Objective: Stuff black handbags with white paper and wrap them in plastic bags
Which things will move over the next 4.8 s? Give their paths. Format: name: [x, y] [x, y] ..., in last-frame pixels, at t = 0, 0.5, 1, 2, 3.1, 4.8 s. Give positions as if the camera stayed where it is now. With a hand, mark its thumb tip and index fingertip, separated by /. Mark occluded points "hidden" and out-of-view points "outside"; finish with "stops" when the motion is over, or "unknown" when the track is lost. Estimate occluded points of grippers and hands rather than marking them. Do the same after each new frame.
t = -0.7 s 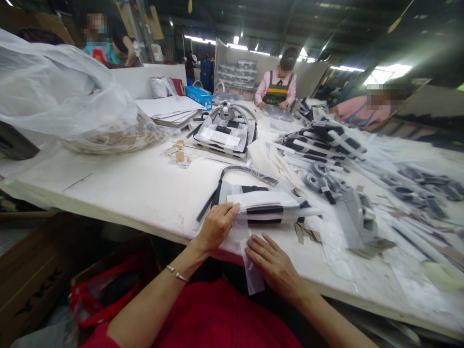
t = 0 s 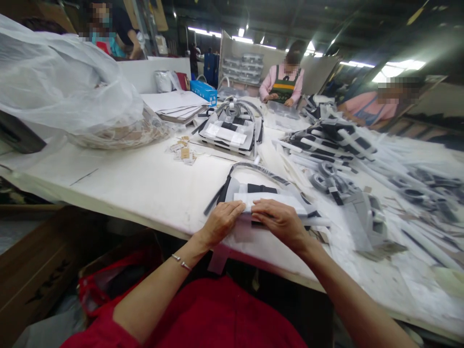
translucent wrapping strip: [243, 224] [233, 231] [220, 251] [226, 247] [238, 206] [245, 196]
left hand: [234, 214]/[246, 207] [239, 217]/[243, 197] [238, 217]/[242, 212] [234, 219]/[243, 215] [235, 207]/[237, 207] [246, 218]/[248, 207]
right hand: [254, 216]/[250, 215] [243, 209]/[241, 208] [236, 255]/[229, 251] [235, 255]/[223, 254] [239, 195]/[241, 197] unknown

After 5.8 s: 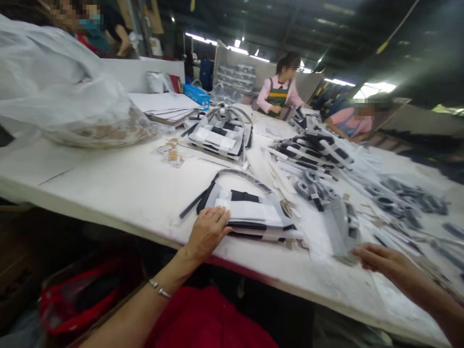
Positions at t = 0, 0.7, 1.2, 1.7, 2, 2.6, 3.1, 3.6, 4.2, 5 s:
black handbag in white wrapping: [248, 213] [245, 213] [246, 213] [241, 215] [240, 219] [240, 215] [242, 215] [245, 216] [238, 224] [235, 224]
translucent wrapping strip: [223, 205] [222, 208] [222, 205] [221, 207] [220, 210] [215, 207] [223, 210] [222, 211] [215, 224] [216, 225]
left hand: [228, 226]/[231, 214] [232, 228]/[230, 213] [231, 229]/[229, 213] [232, 229]/[230, 213] [232, 231]/[230, 215] [233, 231]/[229, 213] [227, 230]/[229, 215] [223, 228]/[228, 215] [214, 244]/[218, 219] [199, 208]/[200, 201]
right hand: [353, 246]/[364, 256] [225, 200]/[225, 195] [231, 172]/[230, 169] [213, 187]/[220, 190] [210, 184]/[220, 192] [209, 190]/[220, 189] [248, 217]/[254, 203] [263, 216]/[266, 206] [247, 247]/[253, 219] [256, 223]/[250, 214]

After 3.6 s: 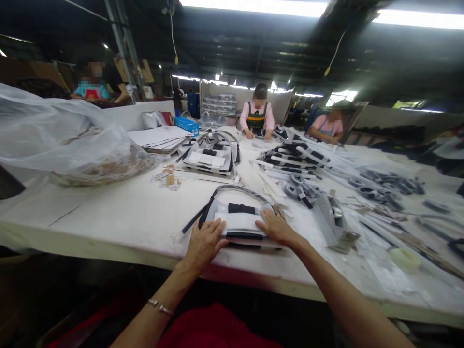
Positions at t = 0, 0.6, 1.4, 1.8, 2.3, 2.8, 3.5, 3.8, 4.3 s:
black handbag in white wrapping: [241, 223] [236, 231] [233, 231] stops
translucent wrapping strip: [220, 221] [215, 233] stops
small brown tag: hidden hidden hidden [167, 178] [167, 175] [162, 168] [181, 206] [177, 208] [180, 214]
small white sachet: hidden hidden hidden hidden hidden [160, 176] [178, 215] [184, 213] [204, 205]
left hand: [223, 236]/[225, 223] [216, 252]/[217, 228] [199, 221]/[199, 216] [178, 189]/[178, 190] [170, 173]/[166, 173] [166, 161]/[165, 167] [199, 191]/[194, 197] [197, 193]/[193, 198] [203, 196]/[198, 203]
right hand: [258, 220]/[260, 212] [247, 250]/[249, 223] [250, 226]/[245, 219] unknown

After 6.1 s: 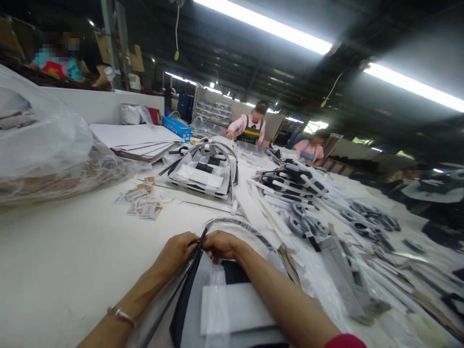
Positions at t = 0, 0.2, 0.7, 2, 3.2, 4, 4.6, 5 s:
small brown tag: hidden hidden hidden [183, 240] [158, 271] hidden hidden hidden
left hand: [197, 244]/[201, 246] [194, 244]/[193, 249] [196, 239]/[187, 251] [191, 239]/[192, 240] [151, 285]/[151, 270] [192, 239]/[191, 242] [205, 232]/[203, 220] [214, 231]/[213, 229]
right hand: [200, 249]/[203, 248] [206, 248]/[205, 248] [204, 249]/[205, 248] [186, 245]/[198, 250] [245, 274]/[240, 275] [274, 288]/[267, 285] [274, 289]/[268, 286] [230, 237]/[226, 210]

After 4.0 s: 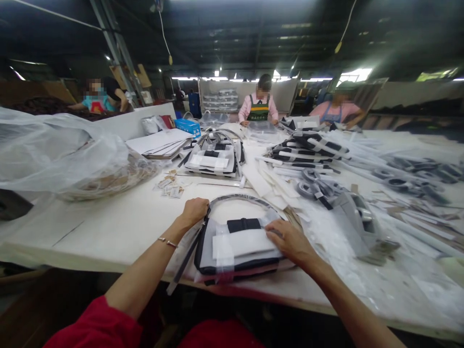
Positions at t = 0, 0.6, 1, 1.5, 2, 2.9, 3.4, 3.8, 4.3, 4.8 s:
black handbag in white wrapping: [241, 245] [239, 246] [236, 245] [238, 250] [231, 249] [237, 251] [242, 251] [243, 253] [242, 255] [233, 255]
coiled grey strap: hidden hidden hidden hidden [331, 193] [323, 180] [234, 218] [236, 216] [222, 211] [223, 209]
left hand: [205, 206]/[206, 210] [214, 201]/[213, 193] [221, 199]/[221, 199] [216, 202]/[215, 202] [212, 207]/[211, 205] [207, 211]/[207, 203] [208, 214]/[208, 207] [208, 214]/[208, 207] [206, 214]/[207, 206] [221, 203]/[219, 203]
right hand: [269, 233]/[265, 232] [269, 233]/[265, 233] [231, 200]/[225, 181] [267, 202]/[268, 204] [273, 222]/[273, 219] [321, 171]/[324, 165] [238, 210]/[230, 209] [238, 210]/[232, 210] [227, 203]/[227, 194] [224, 204]/[227, 200]

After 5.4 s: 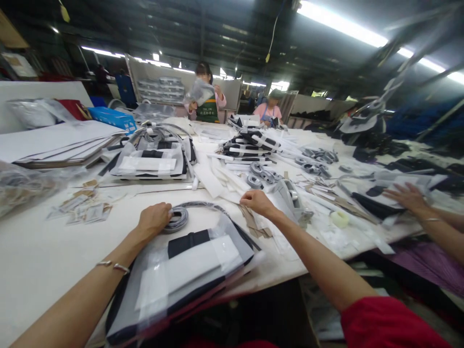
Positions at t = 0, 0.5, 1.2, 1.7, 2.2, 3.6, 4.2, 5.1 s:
black handbag in white wrapping: [187, 271] [189, 268] [190, 270] [192, 267] [193, 265] [200, 264] [199, 268] [188, 275]
coiled grey strap: [175, 219] [175, 220] [175, 219] [175, 219] [174, 220] [171, 221] [170, 223] [162, 222]
thin brown paper strip: [236, 203] [232, 203] [234, 207] [232, 205] [222, 200] [168, 216] [184, 222] [168, 218]
left hand: [170, 213]/[169, 215] [170, 214]/[169, 214] [170, 214]/[168, 214] [169, 214]/[169, 214] [170, 215]/[169, 214] [170, 213]/[171, 211] [169, 213]/[171, 211] [170, 199]/[166, 218]
right hand: [242, 202]/[241, 204] [245, 207]/[245, 205] [254, 225]/[251, 224] [245, 219]/[244, 219] [225, 206]/[226, 201] [169, 218]/[177, 213] [181, 222]/[177, 224] [167, 212]/[162, 213]

